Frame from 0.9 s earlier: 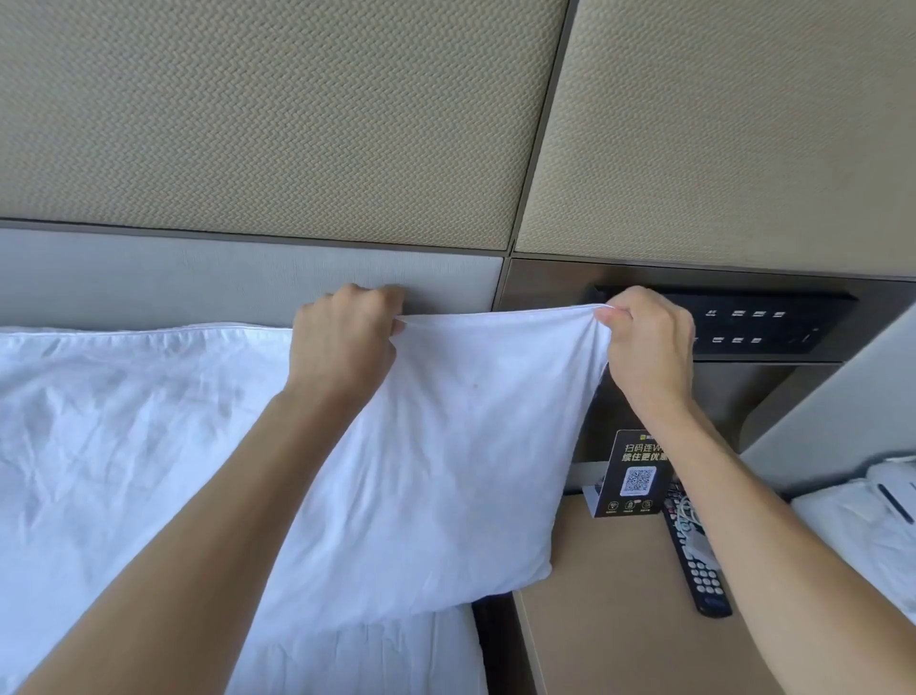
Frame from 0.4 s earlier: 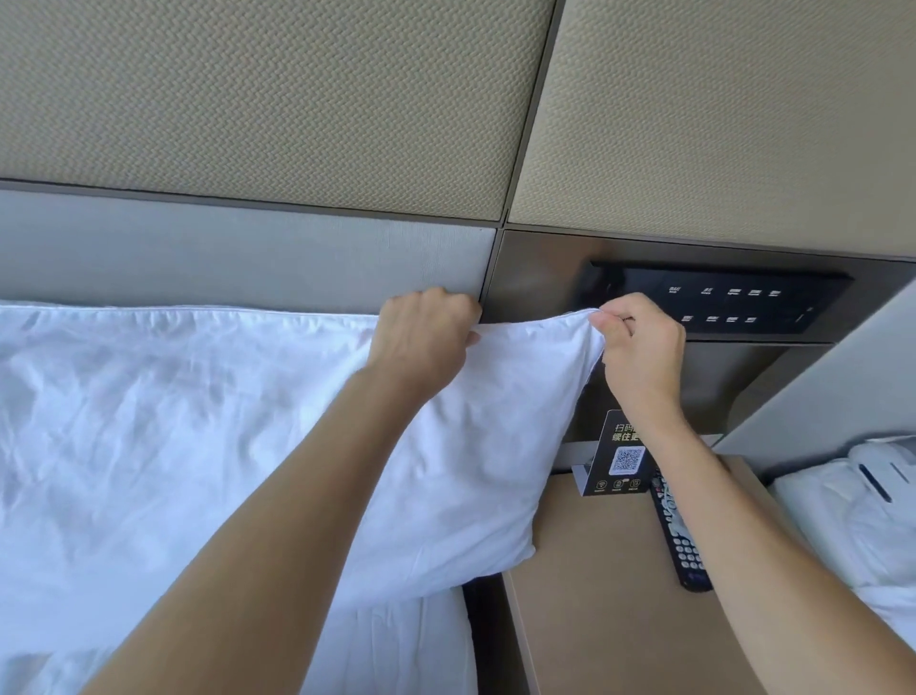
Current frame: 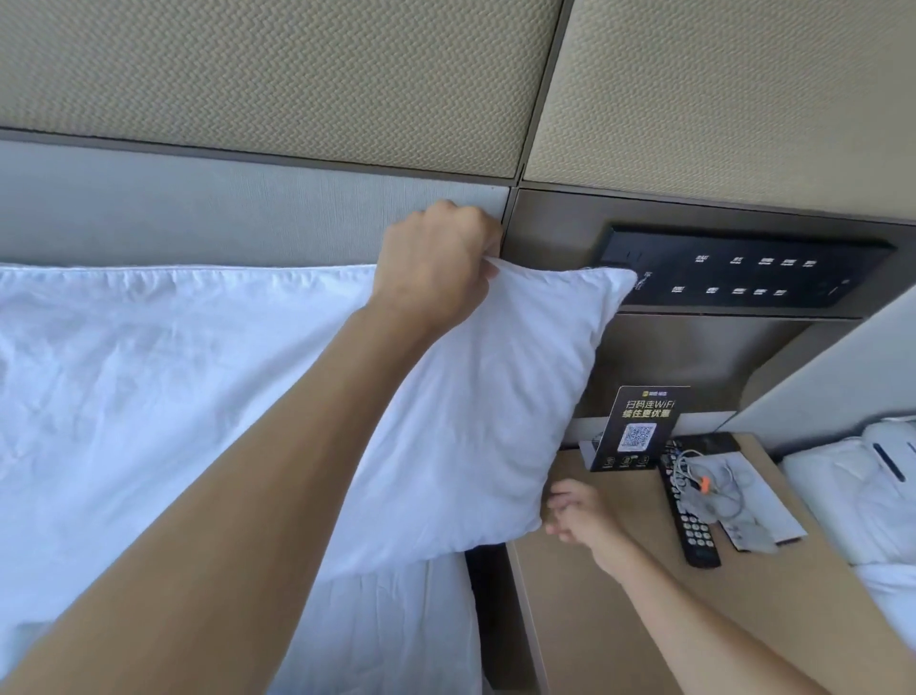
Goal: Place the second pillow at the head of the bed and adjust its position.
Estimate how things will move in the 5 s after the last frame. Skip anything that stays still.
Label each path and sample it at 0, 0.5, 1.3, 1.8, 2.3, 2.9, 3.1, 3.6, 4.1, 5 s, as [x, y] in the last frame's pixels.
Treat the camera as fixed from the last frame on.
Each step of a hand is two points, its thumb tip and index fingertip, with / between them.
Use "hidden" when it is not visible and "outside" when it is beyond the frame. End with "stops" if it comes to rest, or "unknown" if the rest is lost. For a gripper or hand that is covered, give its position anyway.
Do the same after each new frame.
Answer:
white pillow: [243, 430] [257, 428] [246, 432] [241, 435] [233, 438] [223, 442] [222, 444] [213, 450] [232, 455] [159, 436]
left hand: [479, 254]/[486, 256] [478, 249]/[484, 252] [483, 254]/[481, 253] [483, 266]/[472, 265] [267, 279]/[253, 277] [247, 267]/[239, 264] [249, 267]/[238, 266] [255, 265]/[238, 267] outside outside
right hand: [566, 513]/[548, 494] [530, 528]/[551, 530] [657, 271]/[643, 277] [632, 280]/[635, 288] [631, 277]/[634, 284] [615, 288]/[636, 287] [615, 291]/[630, 290] [294, 278]/[289, 259] [293, 267]/[297, 281] outside/[6, 252]

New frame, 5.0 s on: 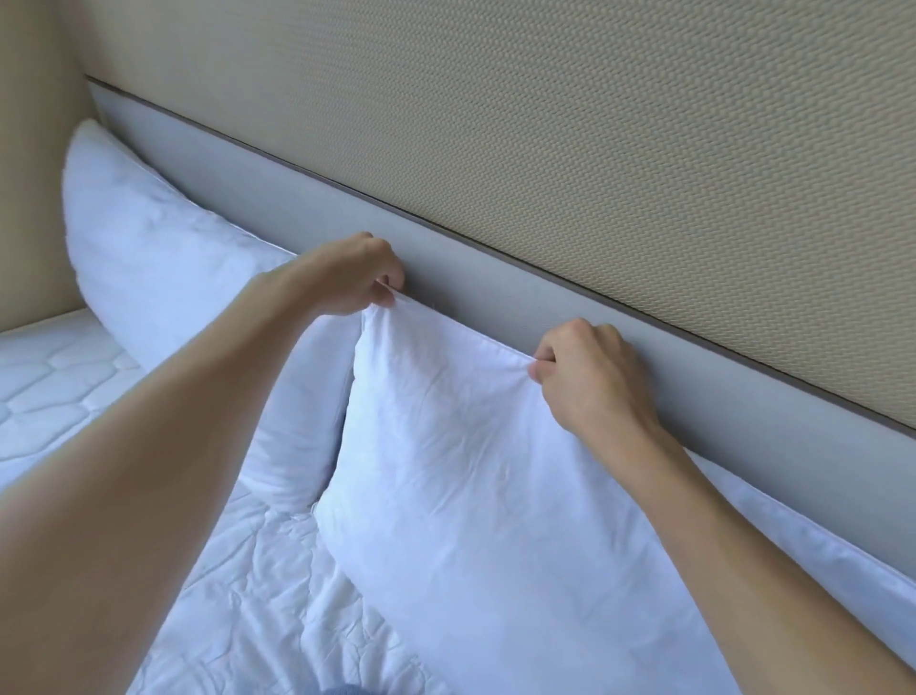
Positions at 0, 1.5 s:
white pillow: [551, 545] [502, 490]
left hand: [378, 298]/[389, 296] [283, 532]/[284, 549]
right hand: [538, 356]/[558, 370] [385, 279]/[401, 282]

